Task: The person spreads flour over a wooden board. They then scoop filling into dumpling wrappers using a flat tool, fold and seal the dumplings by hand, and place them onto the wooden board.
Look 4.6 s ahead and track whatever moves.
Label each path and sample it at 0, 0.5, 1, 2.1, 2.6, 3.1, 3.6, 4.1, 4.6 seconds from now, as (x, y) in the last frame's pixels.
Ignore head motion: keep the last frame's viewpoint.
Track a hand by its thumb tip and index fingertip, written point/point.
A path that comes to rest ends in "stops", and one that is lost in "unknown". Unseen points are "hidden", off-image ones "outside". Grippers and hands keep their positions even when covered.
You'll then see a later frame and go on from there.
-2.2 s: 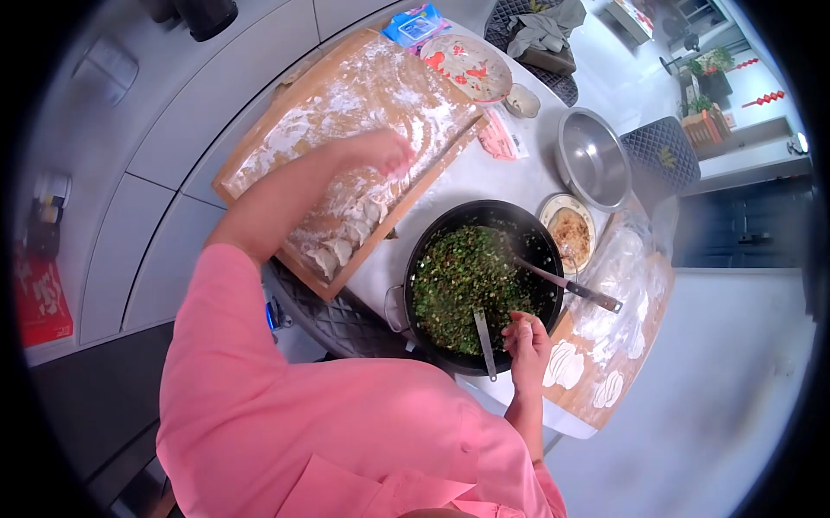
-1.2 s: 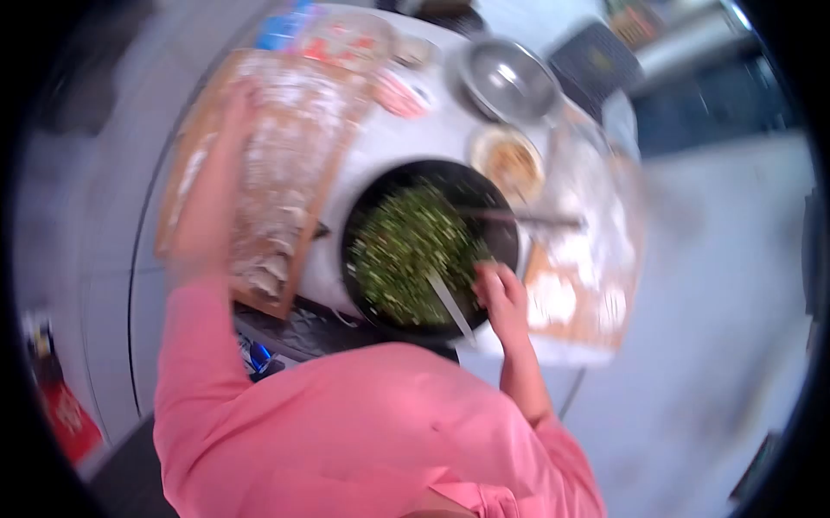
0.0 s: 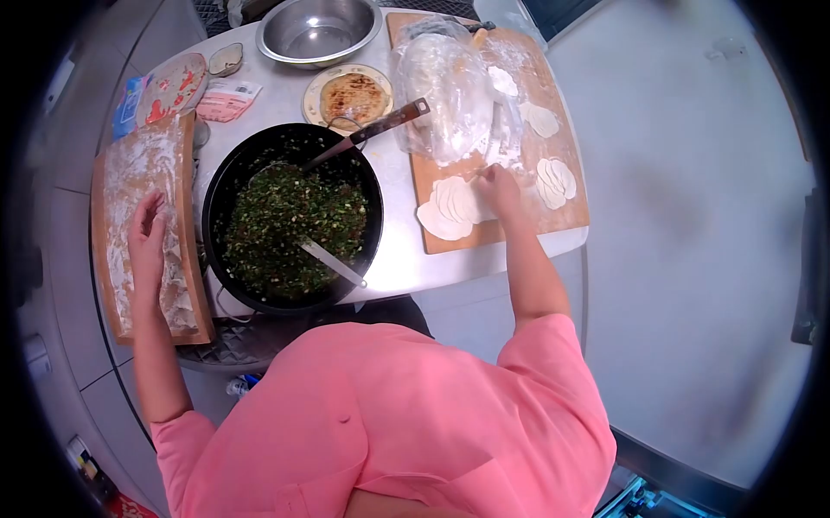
flat metal filling spatula: (333, 263) (333, 263) hidden (319, 248) (292, 258) (283, 248) (253, 264) (281, 246) (279, 249)
white dumpling wrapper: (479, 201) (483, 202) (358, 271) (221, 288) (227, 288) (215, 288) (224, 256) (206, 279) (239, 281)
left hand: (160, 215)/(157, 193) (215, 222)/(216, 194) (303, 229)/(345, 225) (214, 289)/(208, 271) (228, 299)/(213, 282) (209, 292)/(203, 282) (200, 251)/(218, 232) (218, 277)/(201, 263) (232, 274)/(235, 255)
right hand: (482, 182)/(485, 179) (499, 209)/(498, 204) (382, 244)/(376, 242) (331, 259)/(332, 250) (296, 260)/(296, 255) (295, 252)/(288, 253) (293, 284)/(263, 268) (291, 243)/(286, 240) (296, 254)/(286, 249)

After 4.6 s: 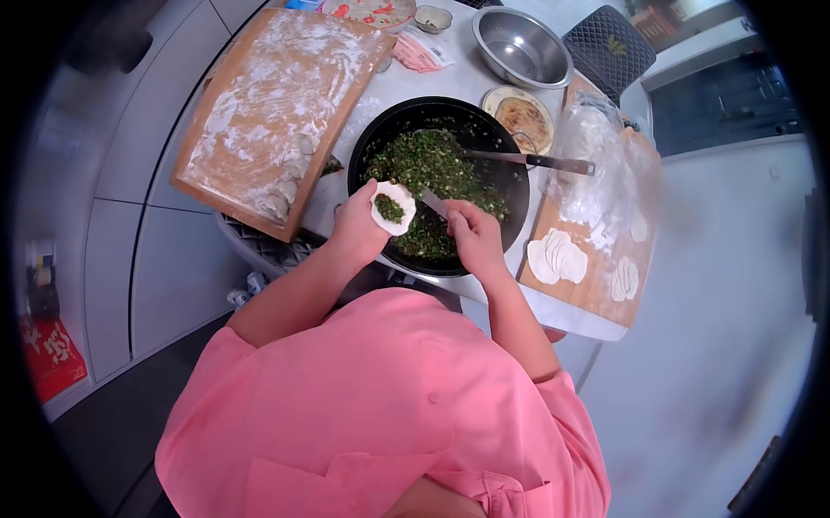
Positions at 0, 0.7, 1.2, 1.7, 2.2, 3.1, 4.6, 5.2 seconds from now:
flat metal filling spatula: (436, 205) (416, 208) (447, 233) (457, 238) stops
white dumpling wrapper: (392, 207) (396, 183) (410, 198) (420, 211) (438, 227) (442, 248) (389, 206) (315, 122)
left hand: (395, 197)/(401, 183) (380, 159)/(402, 159) (383, 164)/(410, 163) (416, 198)/(432, 183) (446, 227)/(455, 216) (434, 230)/(456, 234) (386, 198)/(401, 194) (315, 114)/(318, 112)
right hand: (452, 218)/(442, 208) (446, 248)/(431, 218) (443, 241)/(447, 219) (430, 246)/(435, 233) (447, 221)/(449, 217) (433, 239)/(417, 240) (380, 219)/(396, 169) (455, 202)/(464, 186)

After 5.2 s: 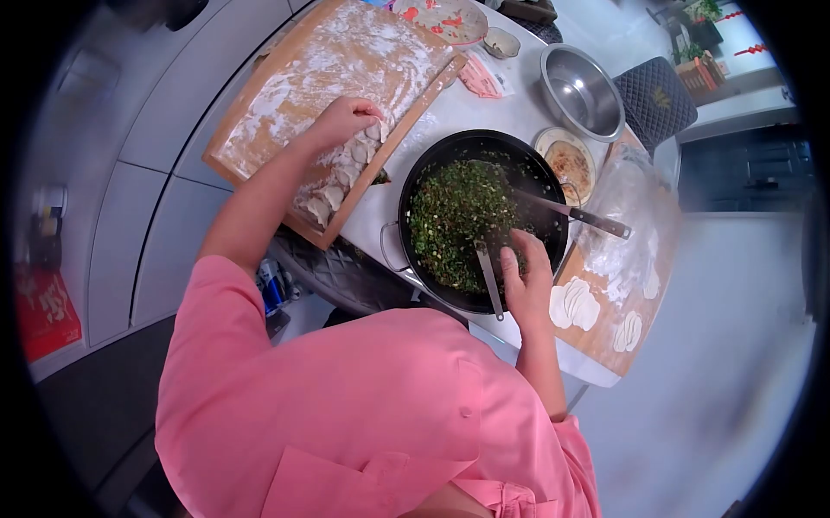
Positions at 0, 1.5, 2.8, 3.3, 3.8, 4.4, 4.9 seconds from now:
flat metal filling spatula: (489, 277) (489, 277) (507, 269) (501, 277) (500, 263) (489, 257) (482, 257)
white dumpling wrapper: (586, 311) (590, 315) (438, 240) (442, 236) (449, 246) (470, 228) (450, 238)
left hand: (376, 123)/(378, 121) (412, 148)/(420, 133) (428, 218)/(432, 208) (426, 224)/(441, 211) (431, 227)/(443, 220) (445, 200)/(466, 200) (437, 220)/(444, 204)
right hand: (508, 251)/(517, 235) (602, 313)/(603, 314) (520, 293)/(521, 285) (514, 283)/(510, 281) (512, 274)/(507, 270) (512, 295)/(508, 270) (500, 267)/(493, 264)

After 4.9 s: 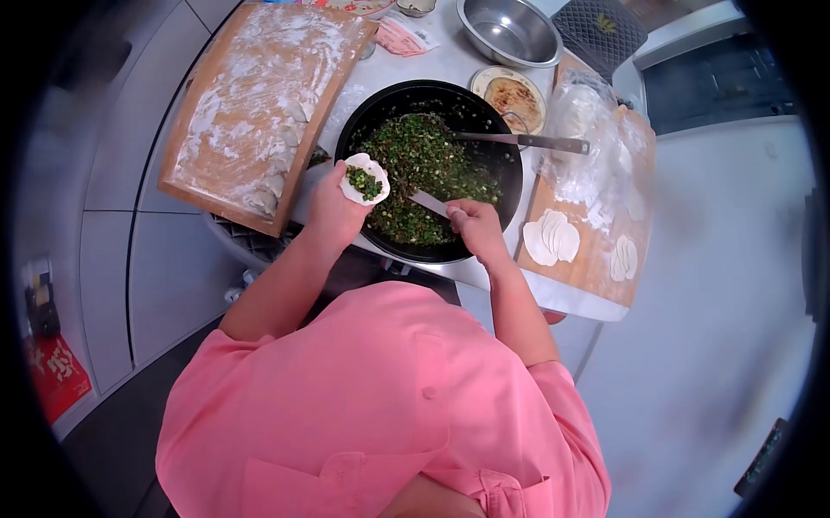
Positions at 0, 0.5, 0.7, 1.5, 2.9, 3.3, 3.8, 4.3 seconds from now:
flat metal filling spatula: (432, 205) (425, 193) (416, 197) (438, 212) (481, 228) stops
white dumpling wrapper: (363, 180) (402, 183) (397, 178) (407, 192) (441, 227) (430, 232) (428, 244) (417, 265)
left hand: (361, 173)/(370, 158) (388, 172)/(407, 161) (379, 160)/(404, 159) (380, 150)/(419, 158) (430, 230)/(447, 226) (434, 221)/(456, 220) (434, 211)/(461, 218) (413, 246)/(460, 223)
right hand: (452, 210)/(446, 210) (451, 225)/(443, 199) (449, 235)/(431, 208) (439, 232)/(441, 216) (418, 239)/(417, 211) (425, 226)/(412, 230) (447, 215)/(413, 245) (417, 239)/(417, 237)

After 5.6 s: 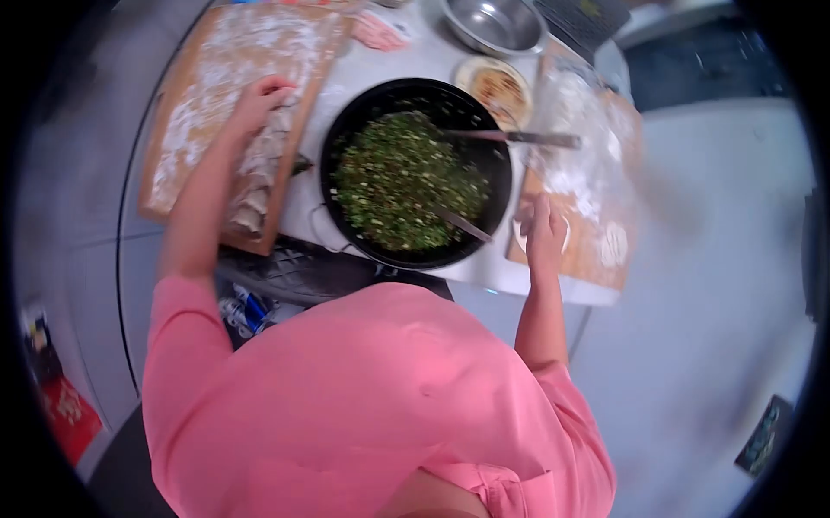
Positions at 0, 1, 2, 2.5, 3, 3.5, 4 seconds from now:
white dumpling wrapper: (561, 235) (561, 235) (568, 239) (582, 254) (567, 247) (529, 245) (497, 244)
left hand: (288, 93)/(292, 87) (274, 77)/(275, 62) (516, 224)/(529, 211) (584, 243)/(580, 240) (572, 238)/(572, 235) (534, 245)/(528, 226) (500, 234)/(498, 224)
right hand: (544, 196)/(525, 197) (569, 237)/(569, 240) (568, 244)/(572, 243) (597, 249)/(598, 240) (579, 238)/(576, 233) (543, 233)/(534, 231) (513, 234)/(507, 232)

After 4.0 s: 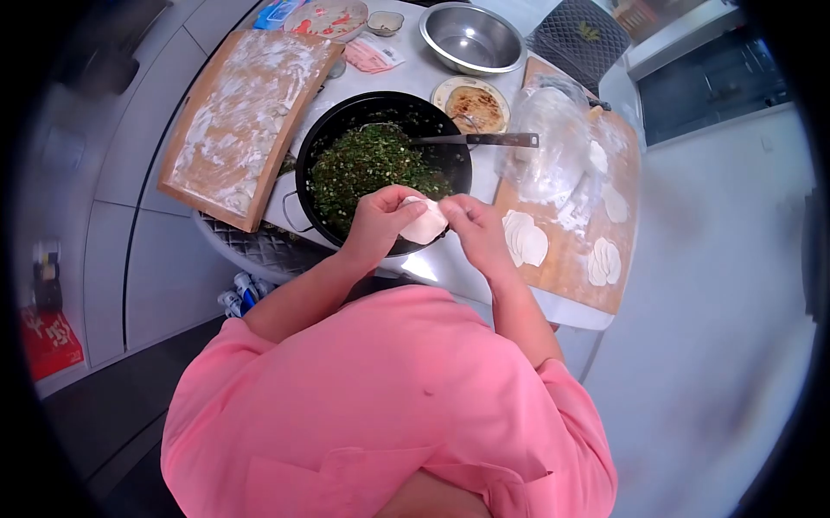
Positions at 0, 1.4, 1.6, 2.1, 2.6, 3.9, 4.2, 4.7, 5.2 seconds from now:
flat metal filling spatula: hidden (422, 206) (417, 204) (408, 199) (385, 185) (385, 193) (399, 190) (394, 196) (406, 199)
white dumpling wrapper: (424, 220) (312, 203) (318, 210) (344, 222) (368, 185) (367, 179) (356, 177) (355, 177) (371, 191)
left hand: (423, 207)/(425, 201) (286, 186)/(298, 174) (305, 202)/(320, 191) (351, 220)/(352, 207) (338, 165)/(367, 158) (336, 161)/(368, 158) (327, 158)/(360, 157) (320, 157)/(356, 155) (332, 154)/(375, 162)
right hand: (440, 210)/(438, 212) (422, 206)/(424, 204) (421, 203)/(421, 201) (417, 200)/(411, 201) (412, 207)/(403, 190) (419, 218)/(399, 198) (437, 219)/(417, 196) (432, 223)/(413, 203) (411, 220)/(409, 200)

